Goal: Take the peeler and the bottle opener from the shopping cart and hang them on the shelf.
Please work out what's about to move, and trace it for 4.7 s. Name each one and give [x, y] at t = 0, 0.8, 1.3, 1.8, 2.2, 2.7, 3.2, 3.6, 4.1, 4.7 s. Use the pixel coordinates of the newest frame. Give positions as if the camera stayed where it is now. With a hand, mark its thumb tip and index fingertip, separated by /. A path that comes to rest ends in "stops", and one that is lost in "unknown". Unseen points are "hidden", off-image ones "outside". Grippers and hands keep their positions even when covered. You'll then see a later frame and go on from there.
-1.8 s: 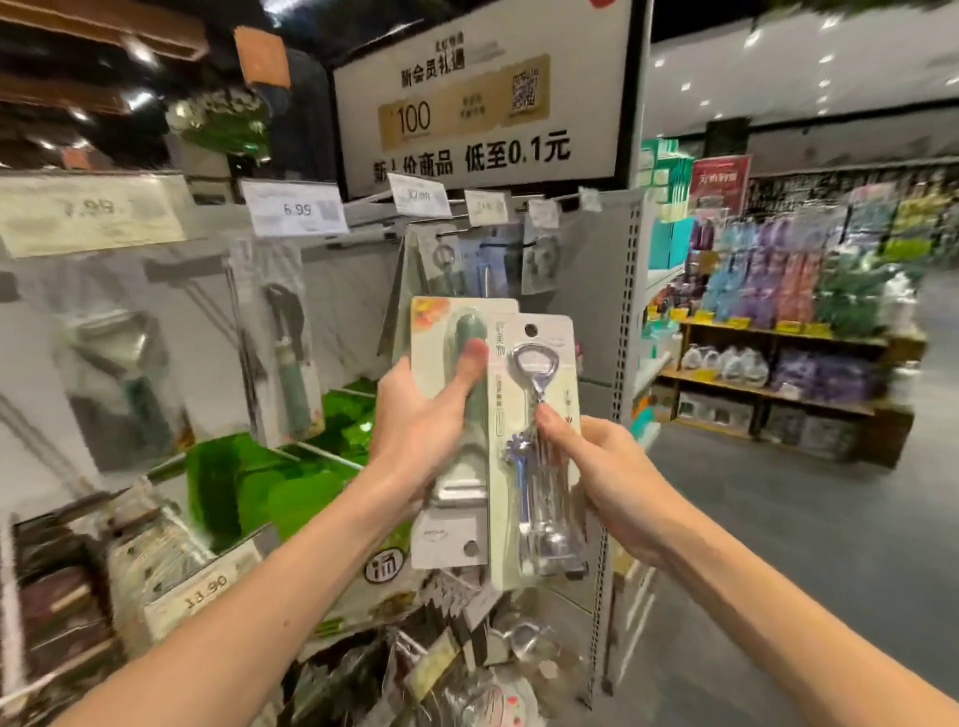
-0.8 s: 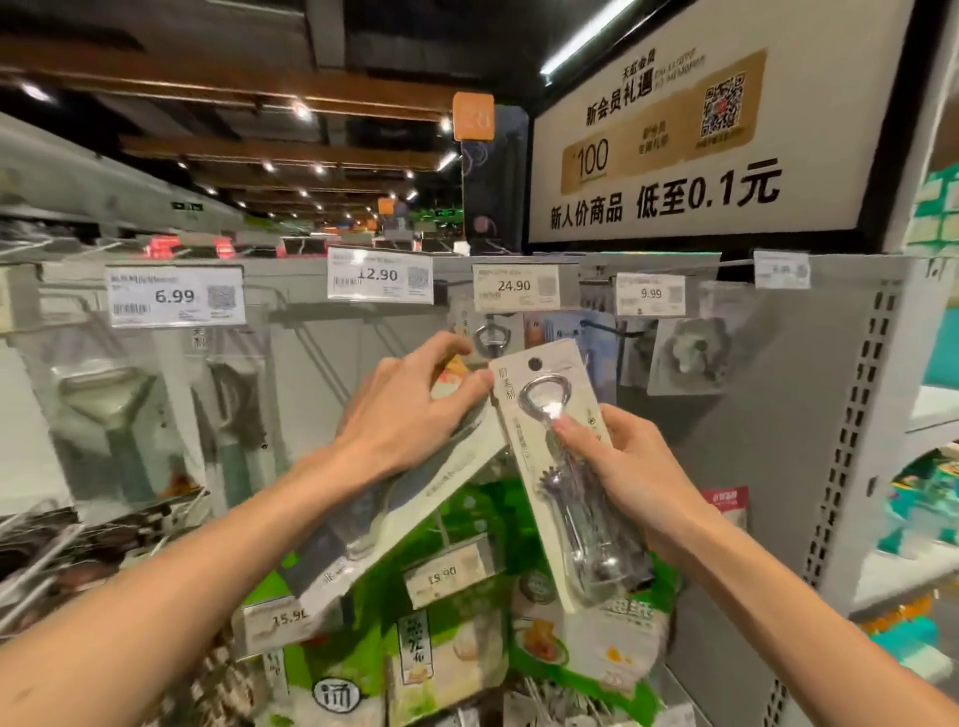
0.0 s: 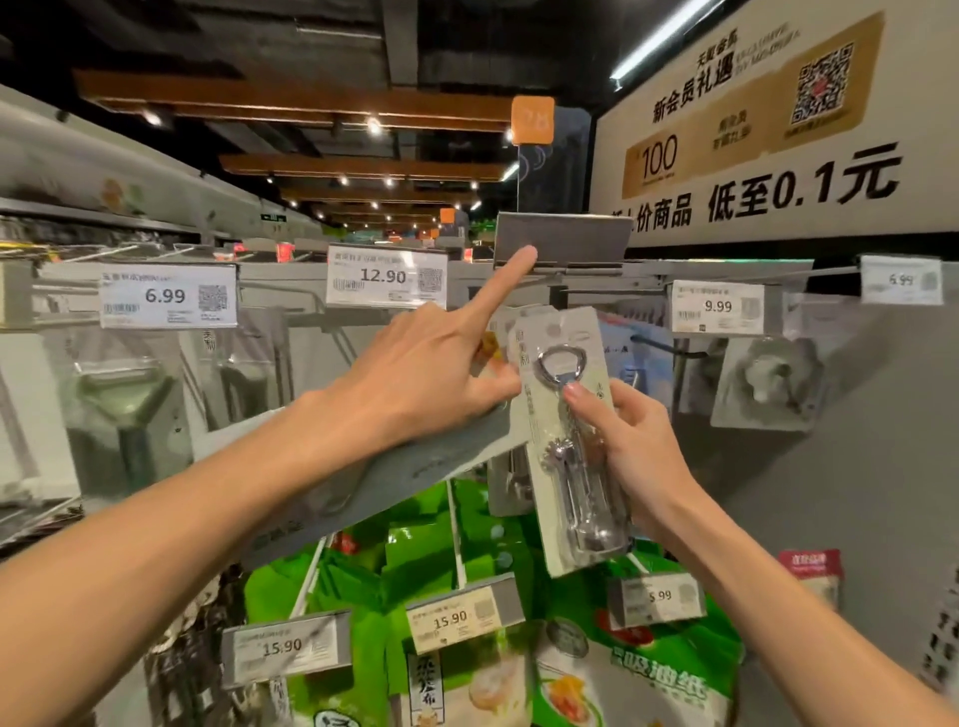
packaged silver winged corkscrew: [574, 442] [530, 409] [523, 414] stops
packaged pale green Y-shaped peeler: [367, 472] [402, 478] outside outside outside outside outside outside outside [24, 441]
yellow 24.90 price tag: [560, 240] [561, 239] [539, 289] [539, 289] [539, 289] [539, 289] hidden hidden hidden hidden
yellow 7.99 price tag: outside outside outside outside outside outside outside outside outside [51, 285]
left hand: [516, 358]/[531, 229] [529, 365]/[524, 245] [494, 447]/[469, 472] outside outside outside outside outside outside [68, 462]/[53, 386]
right hand: [567, 388]/[554, 387] [529, 383]/[533, 386] [545, 659]/[528, 588] outside outside outside [26, 456]/[12, 424] [29, 392]/outside [40, 383]/[41, 347] [101, 449]/[163, 406]

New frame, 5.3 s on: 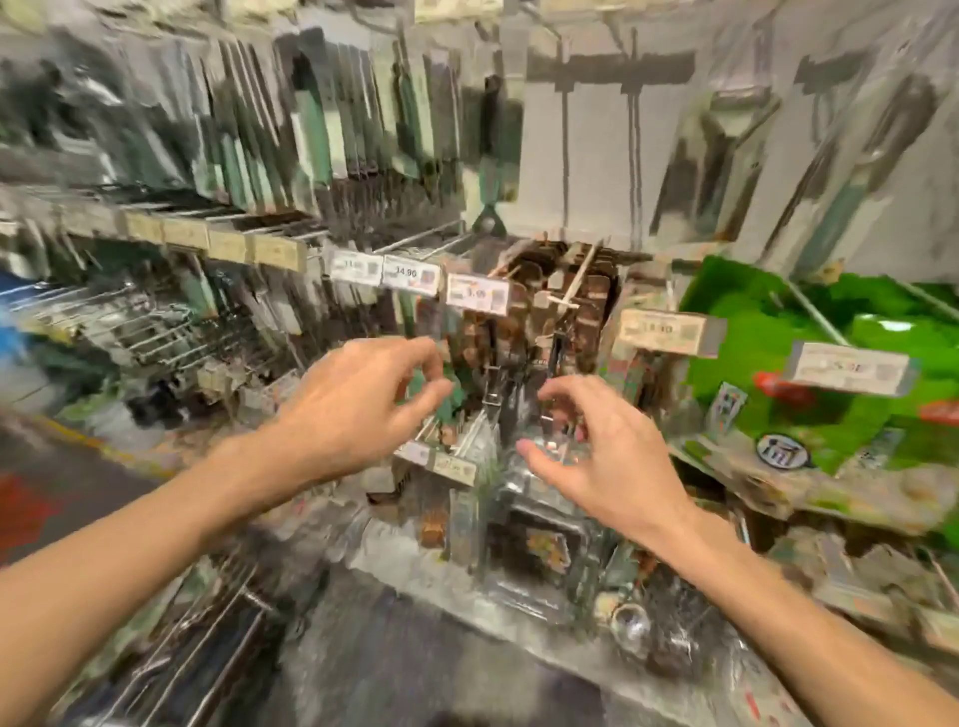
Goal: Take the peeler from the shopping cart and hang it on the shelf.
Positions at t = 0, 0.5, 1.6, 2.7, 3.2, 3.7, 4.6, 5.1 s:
packaged green peeler with dark head: hidden hidden hidden [101, 645] [26, 566] outside [42, 463] [383, 360]
packaged green peeler with dark head: hidden hidden hidden [89, 614] [19, 540] outside outside [398, 360]
packaged green P-shaped peeler: hidden hidden [151, 564] [130, 583] [102, 526] outside outside [431, 354]
left hand: [449, 379]/[432, 386] [84, 702]/[70, 674] [73, 606]/[73, 607] [92, 595]/[104, 588] [19, 519]/[16, 519] outside outside [397, 225]/[426, 239]
right hand: [516, 443]/[535, 402] [180, 679]/[178, 596] [132, 590]/[160, 582] [130, 591]/[160, 586] [100, 542]/[123, 534] outside outside [410, 339]/[454, 323]

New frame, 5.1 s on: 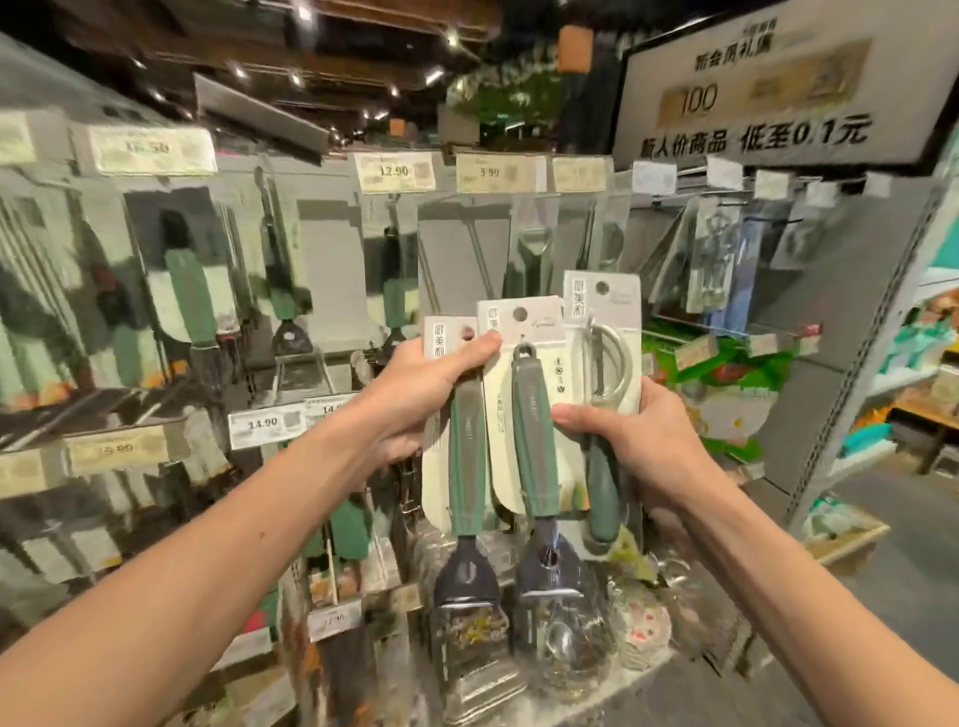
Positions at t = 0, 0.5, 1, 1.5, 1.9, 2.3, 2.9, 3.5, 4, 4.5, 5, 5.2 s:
packaged green peeler with dark head: [465, 465] [447, 371] [405, 351] [410, 292] [398, 271] [407, 257] hidden hidden hidden hidden hidden hidden
packaged green peeler with dark head: [533, 442] [487, 359] [466, 330] [462, 316] [450, 311] [451, 313] [406, 291] [383, 272] [399, 274] stops
packaged green P-shaped peeler: [602, 412] [551, 321] [531, 280] [519, 272] [504, 265] [503, 269] [473, 257] [477, 263] [478, 291] [567, 309] [645, 271] [660, 270]
yellow 12.90 price tag: [396, 171] [396, 171] [396, 171] [398, 142] [389, 130] [391, 130] [394, 127] [390, 128] [397, 171] stops
left hand: [500, 339]/[501, 346] [455, 289]/[441, 276] [388, 263]/[399, 254] [388, 219]/[377, 143] [376, 221]/[364, 136] [376, 216]/[361, 134] [393, 209]/[363, 125] [379, 214]/[362, 130] [454, 242]/[440, 234] [568, 270]/[561, 250] [648, 217]/[626, 191] [656, 215]/[641, 177]
right hand: [550, 418]/[569, 394] [514, 325]/[524, 308] [499, 290]/[507, 269] [487, 283]/[496, 263] [473, 280]/[481, 254] [472, 284]/[482, 258] [441, 268]/[455, 249] [445, 272]/[458, 256] [447, 310]/[454, 283] [573, 287]/[574, 280] [644, 254]/[646, 233] [655, 254]/[655, 234]

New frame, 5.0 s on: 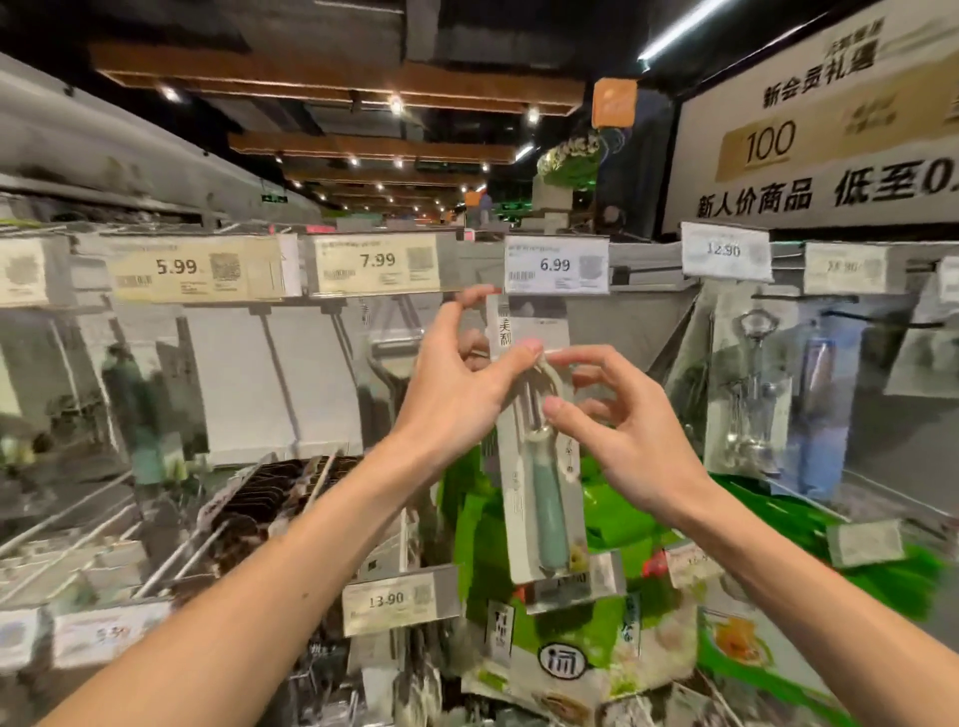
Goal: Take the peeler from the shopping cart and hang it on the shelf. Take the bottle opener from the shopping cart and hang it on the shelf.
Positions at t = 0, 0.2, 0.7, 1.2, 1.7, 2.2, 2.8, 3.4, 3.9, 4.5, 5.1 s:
packaged green P-shaped peeler: [536, 438] [565, 436] [557, 415] [529, 396] stops
white 6.99 price tag: [556, 265] [561, 261] [564, 208] [555, 273] stops
left hand: [538, 336]/[502, 288] [555, 333]/[519, 265] [550, 311]/[522, 207] [531, 405]/[517, 376] [492, 436]/[490, 429] outside unknown
right hand: [542, 401]/[545, 364] [567, 400]/[566, 365] [559, 363]/[554, 329] [524, 426]/[547, 337] [554, 436]/[558, 400] outside unknown

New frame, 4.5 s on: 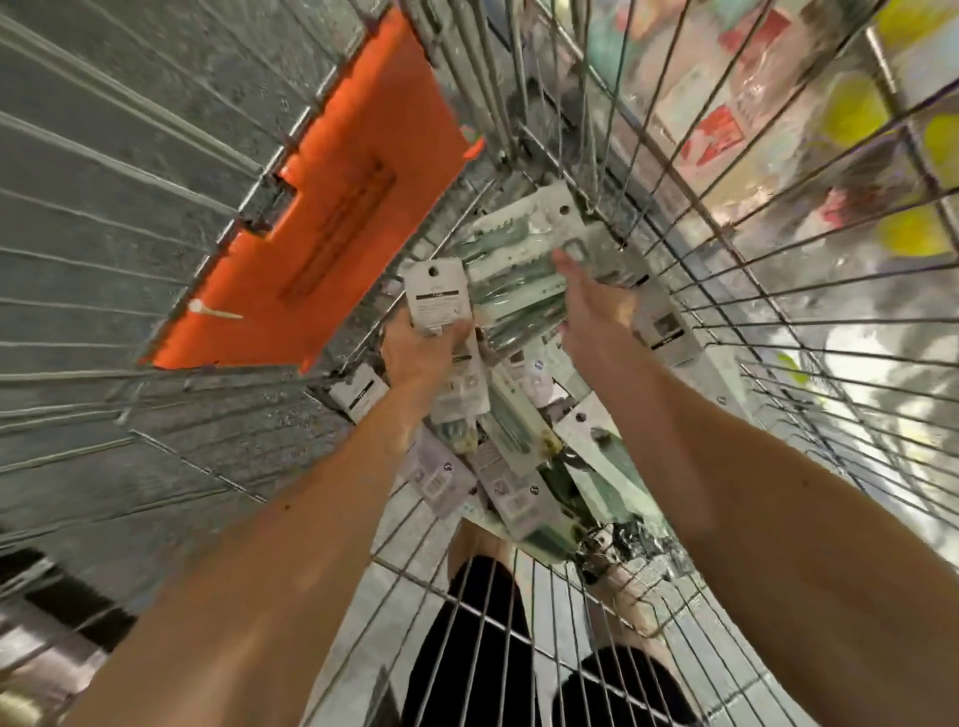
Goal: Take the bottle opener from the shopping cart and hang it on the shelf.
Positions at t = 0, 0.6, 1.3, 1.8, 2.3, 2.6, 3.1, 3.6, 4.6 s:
packaged green bottle opener: [447, 337] [439, 338] [680, 670] hidden hidden hidden hidden hidden hidden
packaged green bottle opener: [539, 300] [556, 332] outside hidden hidden hidden hidden hidden hidden
packaged green bottle opener: hidden [565, 358] outside hidden hidden hidden hidden hidden hidden
left hand: [470, 320]/[436, 315] [448, 306]/[440, 299] [776, 633]/[739, 619] unknown
right hand: [551, 237]/[586, 294] [567, 285]/[595, 296] outside/[886, 708] unknown

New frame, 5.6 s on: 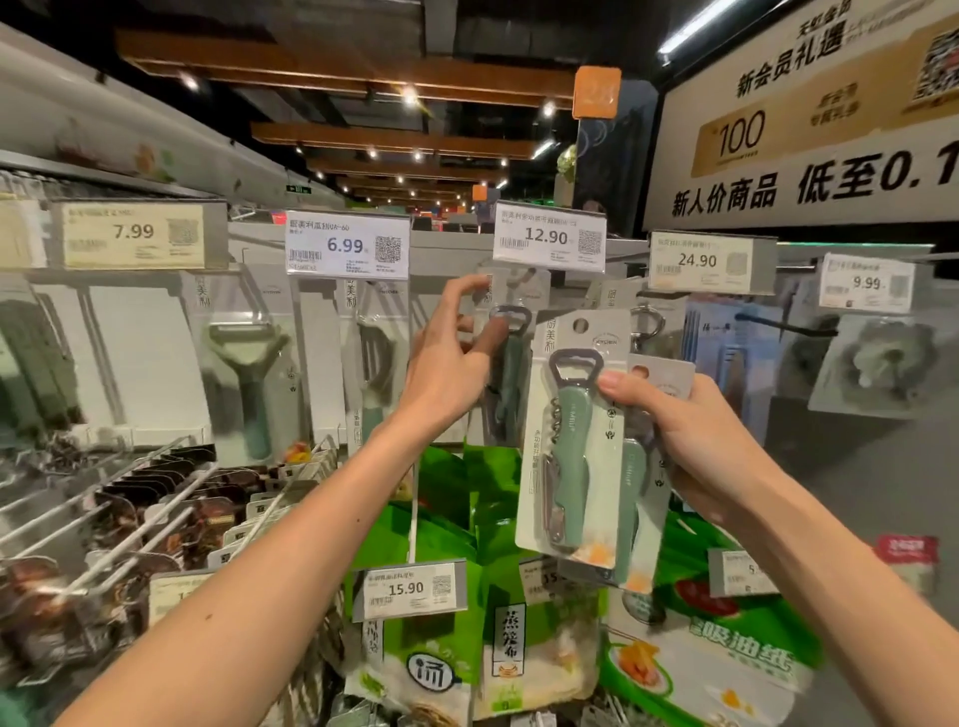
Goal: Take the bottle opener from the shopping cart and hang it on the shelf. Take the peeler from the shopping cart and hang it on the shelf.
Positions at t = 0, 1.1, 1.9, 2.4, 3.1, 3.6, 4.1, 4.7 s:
packaged green bottle opener: [509, 367] [506, 286] hidden hidden hidden hidden hidden hidden
packaged green bottle opener: [574, 438] [476, 423] [510, 358] [512, 354] hidden hidden hidden hidden
packaged green bottle opener: [637, 472] [604, 503] [614, 503] [586, 498] [516, 382] [531, 376] [513, 375] [506, 361]
white 12.90 price tag: [548, 237] [548, 237] [563, 204] [549, 237] [555, 182] [553, 238] stops
left hand: [509, 317]/[493, 278] [518, 349]/[524, 265] [522, 329]/[510, 214] [555, 419]/[532, 404] [538, 352]/[534, 308] [560, 315]/[516, 292] [508, 357]/[486, 310] [494, 384]/[476, 339]
right hand: [605, 379]/[583, 378] [581, 398]/[564, 404] [588, 393]/[570, 402] [565, 397]/[548, 405] [517, 323]/[580, 202] [558, 319]/[571, 272] [512, 388]/[546, 327] [519, 398]/[539, 353]

